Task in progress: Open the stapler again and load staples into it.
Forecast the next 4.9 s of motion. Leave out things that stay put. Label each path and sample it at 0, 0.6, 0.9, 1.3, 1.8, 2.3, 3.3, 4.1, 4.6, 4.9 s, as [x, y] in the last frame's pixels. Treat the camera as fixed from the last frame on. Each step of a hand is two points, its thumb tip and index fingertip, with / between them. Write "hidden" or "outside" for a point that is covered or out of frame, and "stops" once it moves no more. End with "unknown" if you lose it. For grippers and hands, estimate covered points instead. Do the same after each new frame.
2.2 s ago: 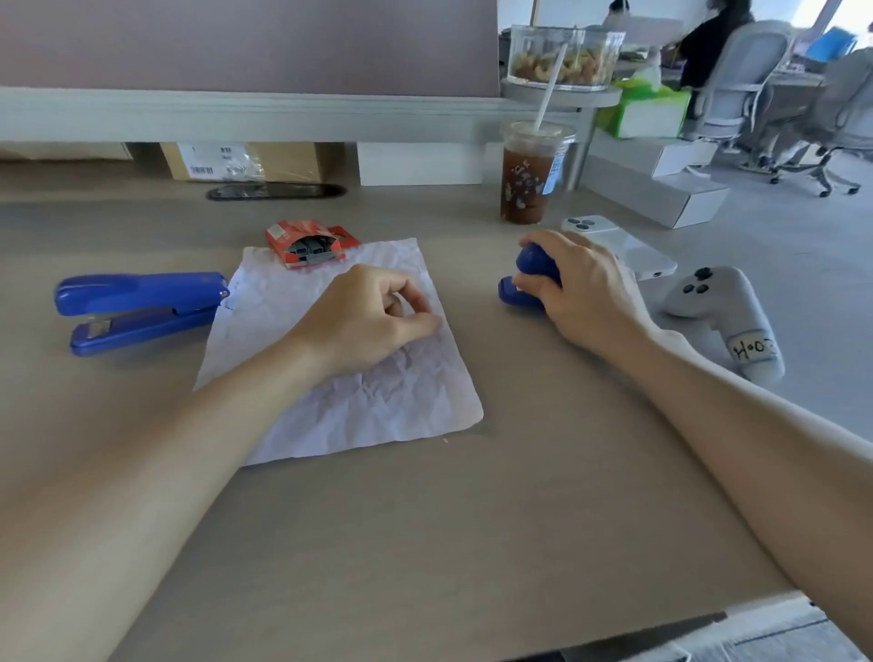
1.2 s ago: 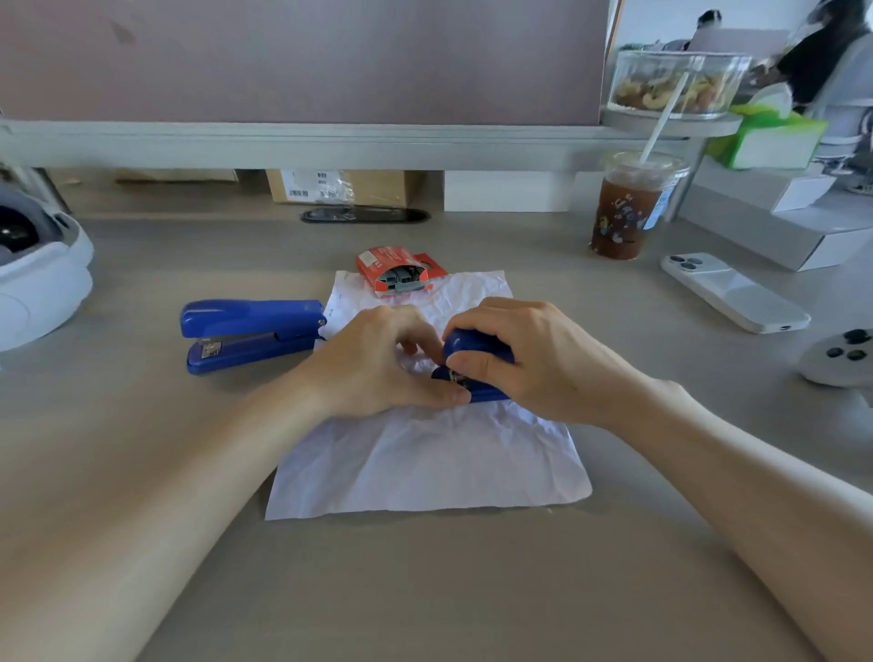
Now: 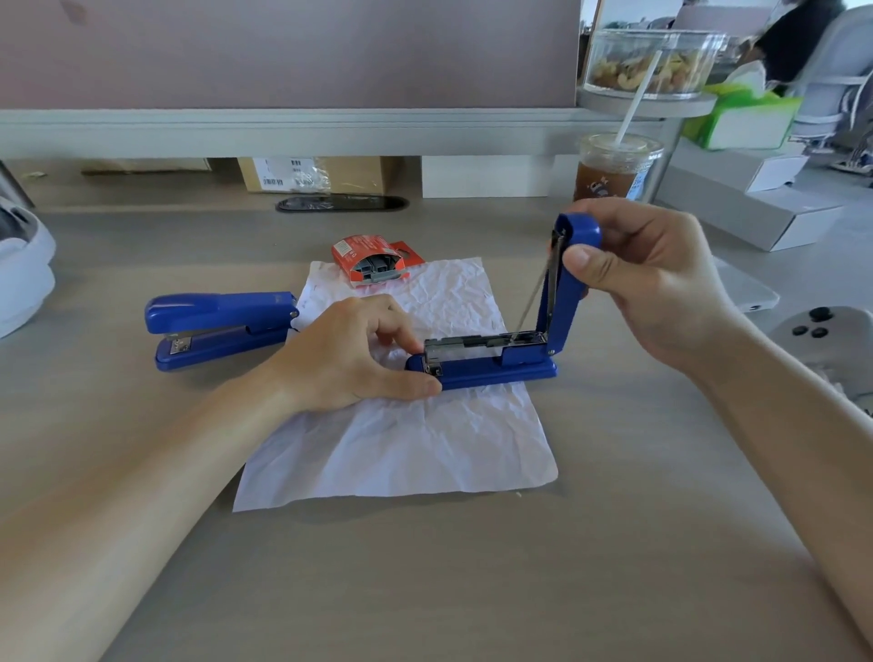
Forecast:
blue stapler: [505, 355] [491, 351] [452, 355] [438, 359] [448, 347] [469, 310] [548, 273] stops
blue stapler: [221, 328] [221, 328] [221, 328] [221, 328] [221, 328] [221, 328] [178, 319] [450, 333] [476, 342] [481, 351]
left hand: [440, 384]/[423, 360] [441, 381]/[425, 362] [440, 381]/[426, 352] [403, 385]/[398, 341] [384, 393]/[380, 348] [371, 400]/[371, 355] [153, 377]/[100, 318] [442, 370]/[402, 355] [436, 372]/[400, 354] [414, 382]/[377, 355]
right hand: [560, 245]/[555, 215] [498, 276]/[484, 241] [442, 337]/[429, 317] [436, 354]/[420, 310] [456, 354]/[433, 285] [476, 320]/[468, 264] [159, 323]/[152, 308] [430, 314]/[434, 309] [518, 259]/[511, 247] [580, 335]/[585, 310]

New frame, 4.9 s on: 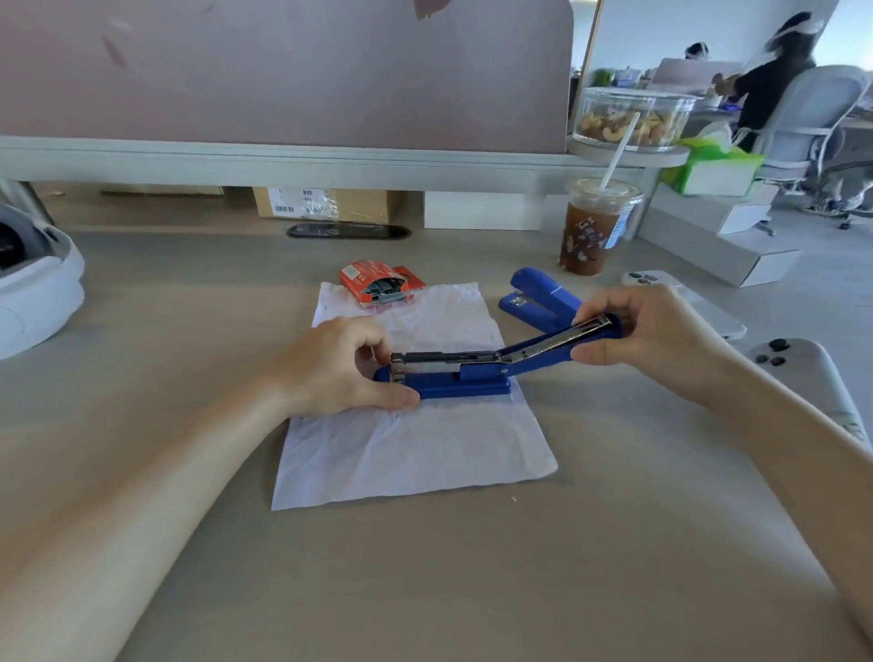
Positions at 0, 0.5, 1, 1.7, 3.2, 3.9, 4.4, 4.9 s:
blue stapler: [480, 371] [479, 371] [453, 375] [447, 374] stops
small strip of metal staples: hidden hidden hidden [382, 302] [410, 315] [413, 352] stops
left hand: [420, 397]/[386, 373] [422, 398]/[388, 375] [419, 393]/[388, 369] [415, 396]/[385, 372] [403, 303]/[413, 319] [409, 390]/[397, 368] [409, 390]/[396, 369] [407, 354]/[417, 355]
right hand: [568, 359]/[573, 336] [524, 338]/[523, 327] [404, 284]/[393, 289] [398, 292]/[389, 301] [410, 322]/[407, 317] [426, 350]/[419, 349] stops

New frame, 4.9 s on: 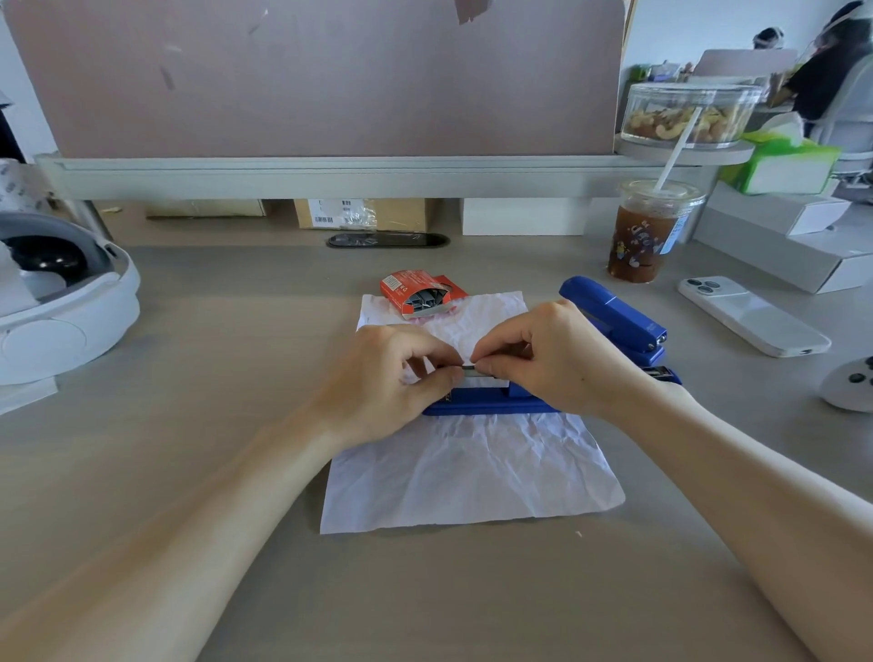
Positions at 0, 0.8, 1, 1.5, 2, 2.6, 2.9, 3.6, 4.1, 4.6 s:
blue stapler: [494, 396] [532, 371] [531, 341] [536, 309] [549, 337] [536, 382] [513, 372] [473, 382] stops
small strip of metal staples: [468, 369] [478, 391] [480, 397] [486, 411] [486, 411] [486, 411] [486, 411] [481, 363] [441, 330] [442, 350]
left hand: [456, 370]/[466, 371] [442, 364]/[445, 368] [447, 350]/[443, 337] [437, 314]/[450, 290] [442, 317]/[459, 328] [421, 330]/[433, 360] [414, 329]/[424, 361] [405, 362]/[413, 364] [434, 328]/[438, 325] [440, 361]/[440, 342]
right hand: [479, 362]/[468, 357] [514, 366]/[499, 371] [515, 333]/[507, 326] [526, 330]/[496, 284] [529, 314]/[512, 334] [574, 411]/[522, 370] [541, 369]/[531, 337] [490, 365]/[492, 371] [444, 335]/[448, 325] [457, 353]/[445, 346]

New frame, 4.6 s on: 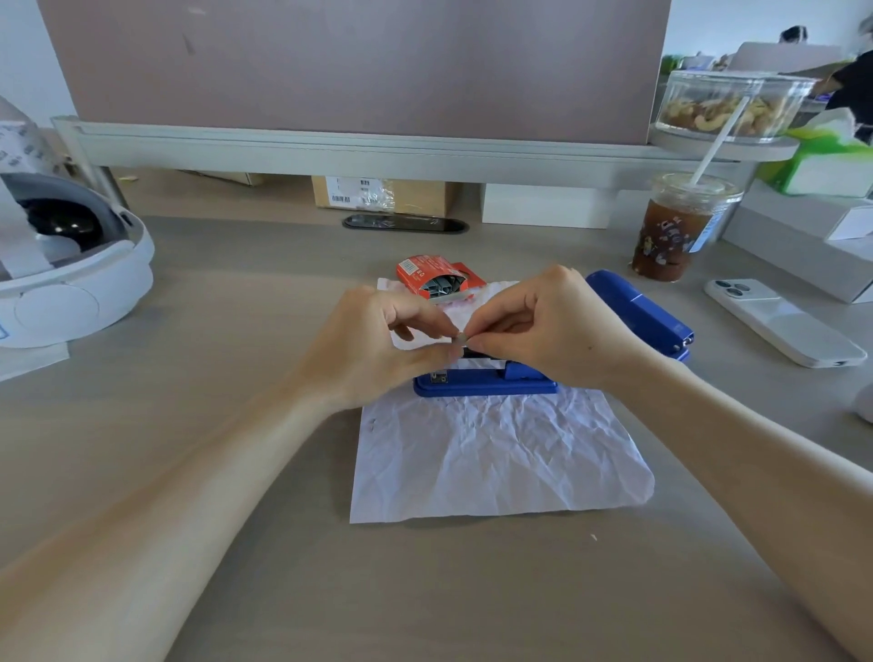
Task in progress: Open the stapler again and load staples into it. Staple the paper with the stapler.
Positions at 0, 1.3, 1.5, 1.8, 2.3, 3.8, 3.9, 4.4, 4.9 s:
blue stapler: [488, 377] [473, 375] [489, 374] [529, 372] [519, 369] [624, 354] [655, 360] [670, 371] [644, 372]
left hand: [457, 350]/[458, 331] [451, 389]/[448, 348] [450, 389]/[438, 358] [454, 393]/[439, 370] [450, 388]/[437, 365] [446, 407]/[448, 348] [449, 405]/[451, 356] [570, 388]/[548, 325] [577, 412]/[567, 352]
right hand: [475, 343]/[464, 335] [461, 369]/[436, 356] [501, 359]/[482, 322] [612, 390]/[612, 380] [582, 289]/[582, 246] [610, 343]/[585, 319] [644, 351]/[620, 320] [656, 363]/[628, 336] [623, 364]/[600, 338]

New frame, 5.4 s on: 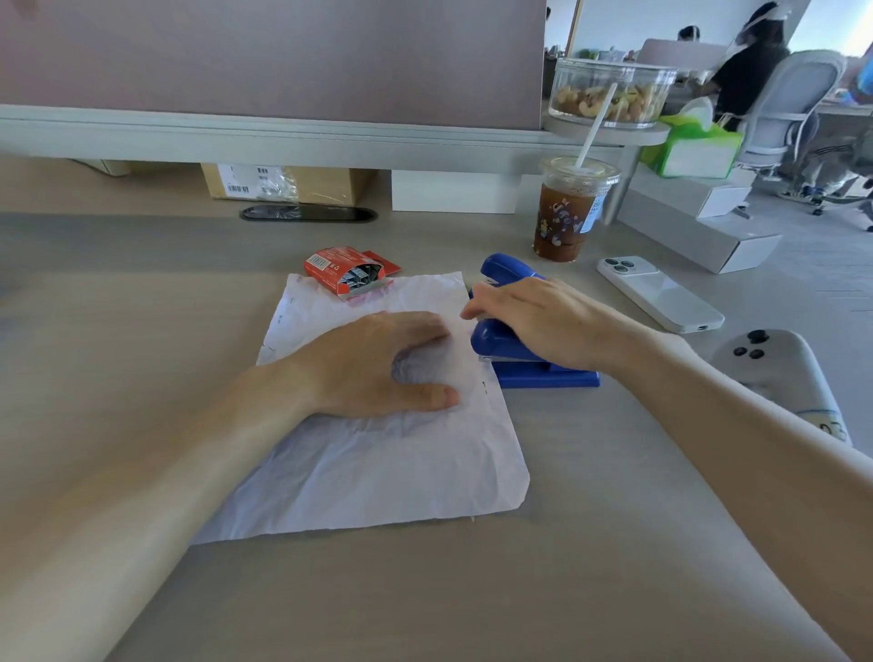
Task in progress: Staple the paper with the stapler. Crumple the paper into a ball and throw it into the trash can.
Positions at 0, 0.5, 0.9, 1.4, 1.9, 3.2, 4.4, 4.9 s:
blue stapler: [529, 358] [504, 367] [497, 369] [497, 367] [577, 353] [577, 353] hidden hidden
wrinkled white sheet of paper: [374, 423] [374, 423] [374, 423] [374, 423] [374, 423] [390, 409] [501, 388] [495, 370]
left hand: [459, 392]/[455, 326] [451, 401]/[427, 313] [447, 398]/[426, 310] [449, 400]/[428, 311] [446, 404]/[429, 316] [452, 324]/[468, 281] [484, 285]/[492, 296] [479, 267]/[467, 290]
right hand: [486, 304]/[470, 317] [477, 308]/[476, 328] [474, 313]/[488, 342] [476, 313]/[484, 325] [558, 289]/[553, 296] [490, 350]/[486, 279] [542, 288]/[546, 299] [559, 264]/[567, 297]

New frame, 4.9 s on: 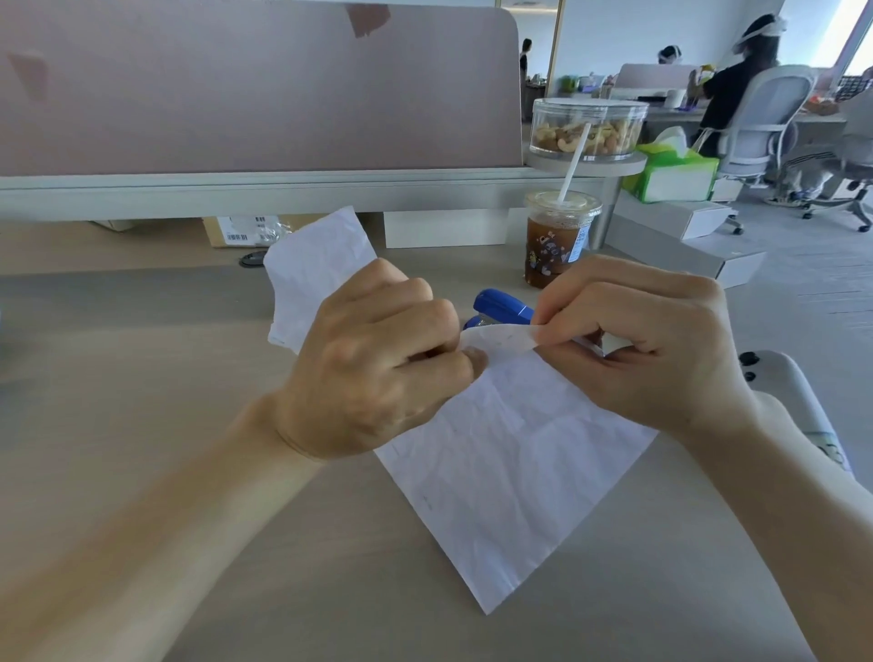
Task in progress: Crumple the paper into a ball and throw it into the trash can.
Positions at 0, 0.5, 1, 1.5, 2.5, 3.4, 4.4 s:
wrinkled white sheet of paper: [480, 430] [487, 442] [470, 503] [484, 368] [476, 370] [763, 347] hidden
left hand: [465, 317]/[455, 342] [494, 317]/[472, 321] [478, 325]/[460, 357] [403, 291]/[339, 247] [357, 265]/[397, 292] [711, 316]/[697, 209] unknown
right hand: [542, 309]/[553, 340] [518, 323]/[539, 337] [491, 358]/[480, 369] [563, 292]/[543, 290] [571, 325]/[550, 331] [828, 288]/[799, 220] unknown

